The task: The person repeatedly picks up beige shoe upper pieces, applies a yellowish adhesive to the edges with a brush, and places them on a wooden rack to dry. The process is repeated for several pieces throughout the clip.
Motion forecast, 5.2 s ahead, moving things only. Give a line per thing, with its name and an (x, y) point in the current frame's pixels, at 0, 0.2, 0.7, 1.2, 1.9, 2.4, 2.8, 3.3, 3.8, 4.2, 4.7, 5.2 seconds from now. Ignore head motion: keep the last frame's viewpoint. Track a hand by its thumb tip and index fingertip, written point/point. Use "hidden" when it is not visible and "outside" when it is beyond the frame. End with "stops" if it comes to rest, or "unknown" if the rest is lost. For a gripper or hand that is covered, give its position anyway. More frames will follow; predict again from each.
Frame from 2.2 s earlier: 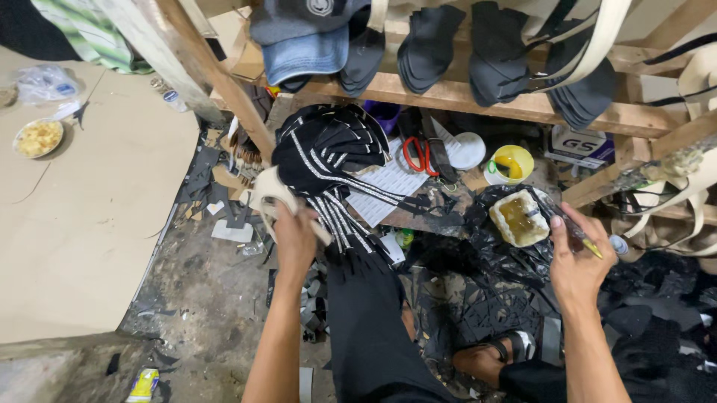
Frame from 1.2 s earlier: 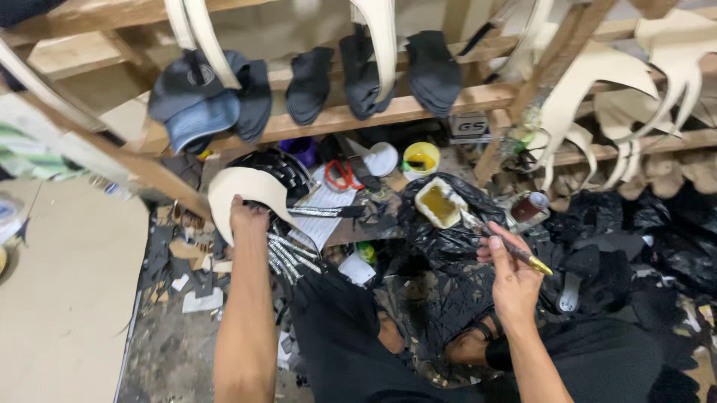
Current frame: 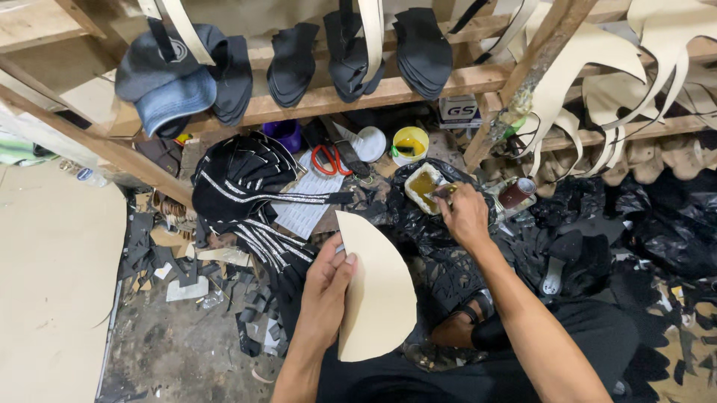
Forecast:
glue brush with yellow-tipped handle: (443, 193) (450, 188) (505, 208) (507, 212) (504, 230) (499, 240) (497, 246) (477, 203) (439, 199) (489, 201) (506, 214) (488, 228)
beige shoe upper piece: (379, 289) (374, 300) (398, 301) (415, 305) (426, 301) (414, 286) (403, 272) (406, 264) (387, 278) (404, 280) (430, 281) (428, 280)
left hand: (353, 259)/(359, 236) (357, 265)/(365, 248) (397, 269)/(400, 236) (419, 268)/(423, 228) (419, 264)/(420, 225) (410, 252)/(406, 216) (383, 236)/(372, 206) (394, 272)/(396, 256) (367, 278)/(374, 266) (392, 277)/(393, 254) (418, 278)/(422, 247) (415, 274)/(419, 251)
right hand: (438, 201)/(441, 195) (439, 200)/(447, 200) (474, 219)/(472, 209) (476, 226)/(475, 214) (480, 240)/(479, 226) (475, 249)/(474, 236) (479, 252)/(476, 236) (457, 215)/(462, 191) (434, 209)/(436, 204) (469, 213)/(465, 206) (478, 232)/(472, 223) (469, 237)/(465, 227)

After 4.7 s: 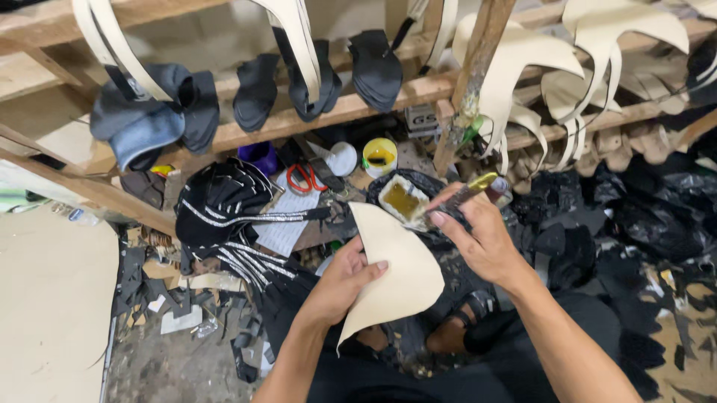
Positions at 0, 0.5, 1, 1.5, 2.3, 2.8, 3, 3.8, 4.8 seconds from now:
glue brush with yellow-tipped handle: (457, 198) (441, 211) (453, 197) (440, 198) (442, 184) (419, 210) (431, 215) (442, 225) (428, 233)
beige shoe upper piece: (401, 269) (399, 268) (341, 237) (330, 246) (357, 248) (374, 247) (360, 242) (352, 236) (339, 232)
left hand: (388, 265)/(393, 239) (386, 262)/(391, 242) (334, 253)/(330, 230) (329, 262)/(333, 248) (351, 261)/(356, 248) (366, 261)/(373, 249) (355, 254)/(355, 237) (360, 257)/(354, 236) (347, 253)/(342, 235)
right hand: (434, 217)/(430, 209) (425, 221)/(421, 212) (447, 196)/(450, 184) (428, 196)/(433, 180) (424, 196)/(420, 192) (408, 224)/(403, 211) (416, 226)/(415, 216) (416, 228)/(417, 212) (411, 236)/(409, 224)

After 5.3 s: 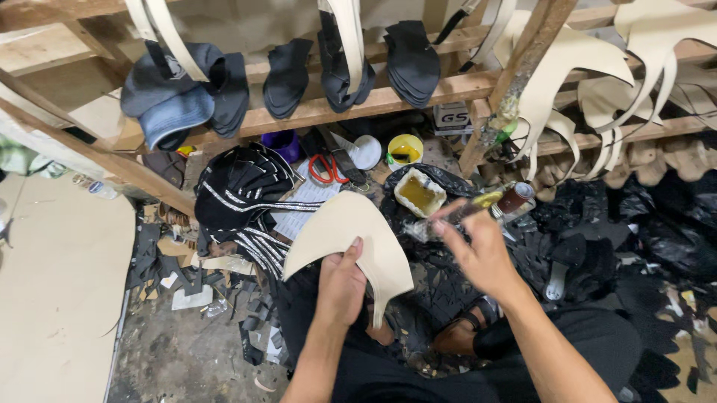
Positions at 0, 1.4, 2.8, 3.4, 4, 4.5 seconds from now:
glue brush with yellow-tipped handle: (457, 213) (475, 215) (466, 241) (461, 245) (462, 253) (539, 278)
beige shoe upper piece: (353, 224) (370, 210) (355, 196) (349, 197) (376, 189) (390, 179)
left hand: (358, 246)/(364, 233) (393, 241)/(391, 236) (391, 229)/(386, 210) (383, 224)/(376, 206) (381, 204)/(374, 182) (408, 205)/(415, 196)
right hand: (440, 227)/(438, 221) (450, 221)/(446, 212) (448, 248)/(447, 239) (444, 253)/(441, 247) (436, 272)/(465, 222) (510, 264)/(511, 243)

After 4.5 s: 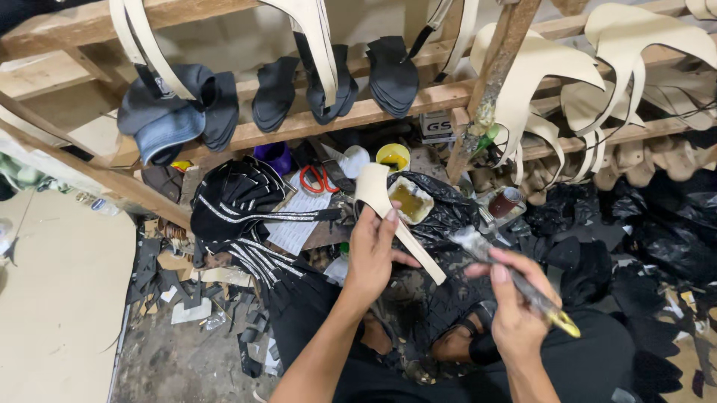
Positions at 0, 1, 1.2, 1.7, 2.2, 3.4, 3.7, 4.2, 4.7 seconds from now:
glue brush with yellow-tipped handle: (518, 280) (494, 247) (493, 241) (476, 175) (538, 195) (512, 267) (505, 265) (474, 272) (496, 282)
beige shoe upper piece: (373, 188) (362, 188) (384, 217) (355, 216) (339, 225) (332, 189) (347, 204) (337, 194) (345, 210)
left hand: (391, 213)/(398, 204) (389, 214)/(388, 195) (393, 223)/(413, 226) (422, 252)/(428, 243) (353, 233)/(367, 232) (361, 207)/(370, 197) (366, 208)/(370, 202) (362, 209)/(362, 197) (356, 213)/(358, 202)
right hand: (489, 267)/(490, 247) (455, 271)/(492, 217) (453, 270)/(495, 217) (440, 206)/(498, 151) (515, 200)/(541, 163) (494, 257)/(486, 243) (485, 260)/(480, 243) (457, 262)/(450, 251) (470, 270)/(462, 258)

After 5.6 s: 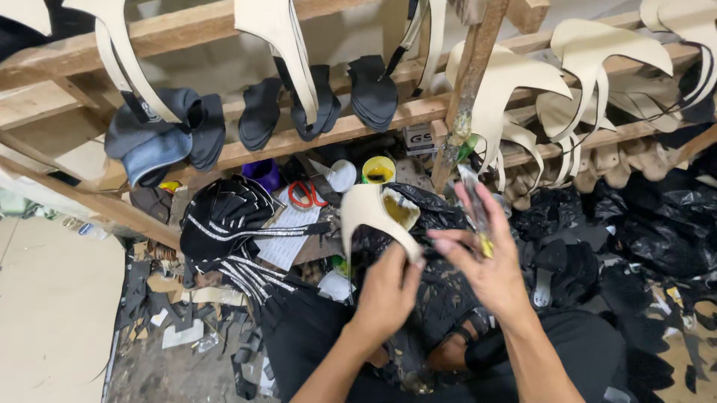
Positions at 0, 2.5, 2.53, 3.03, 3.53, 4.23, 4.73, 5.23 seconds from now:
glue brush with yellow-tipped handle: (476, 210) hidden hidden (494, 255) (475, 246) (475, 251) (470, 255) (465, 263)
beige shoe upper piece: (365, 209) outside stops
left hand: (416, 265)/(414, 251) (560, 114)/(579, 86) (536, 144)/(552, 121) (316, 277)/(317, 263) (231, 248)/(224, 236) (222, 226)/(173, 237) (206, 232)/(167, 238) (198, 228)/(172, 231)

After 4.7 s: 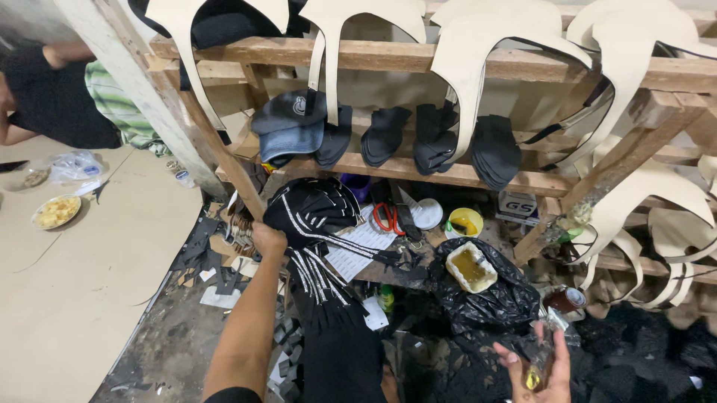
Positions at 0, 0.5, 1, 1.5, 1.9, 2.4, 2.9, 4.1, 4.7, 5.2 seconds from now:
glue brush with yellow-tipped handle: (541, 353) (533, 359) (502, 305) (524, 329) (503, 281) (443, 280) (383, 290) (500, 270) (523, 315) (523, 318)
beige shoe upper piece: (291, 218) (291, 214) (442, 307) (451, 344) (381, 354) (258, 288) hidden (405, 369) (439, 356) (440, 357)
black shoe upper with silver trim: hidden hidden (315, 276) (418, 363) (418, 363) (418, 363) (338, 347) (350, 256) stops
left hand: (288, 225)/(255, 217) (285, 219)/(264, 214) (405, 341)/(407, 331) (428, 319)/(428, 304) (363, 322)/(368, 307) (255, 303)/(266, 273) (189, 327)/(201, 291) (410, 324)/(416, 315) (454, 322)/(463, 298) (450, 321)/(457, 292)
right hand: (518, 356)/(562, 333) (510, 360)/(553, 338) (470, 318)/(525, 284) (486, 341)/(537, 308) (495, 284)/(499, 277) (425, 298)/(444, 263) (359, 313)/(401, 265) (489, 279)/(492, 276) (506, 313)/(506, 300) (504, 316)/(503, 306)

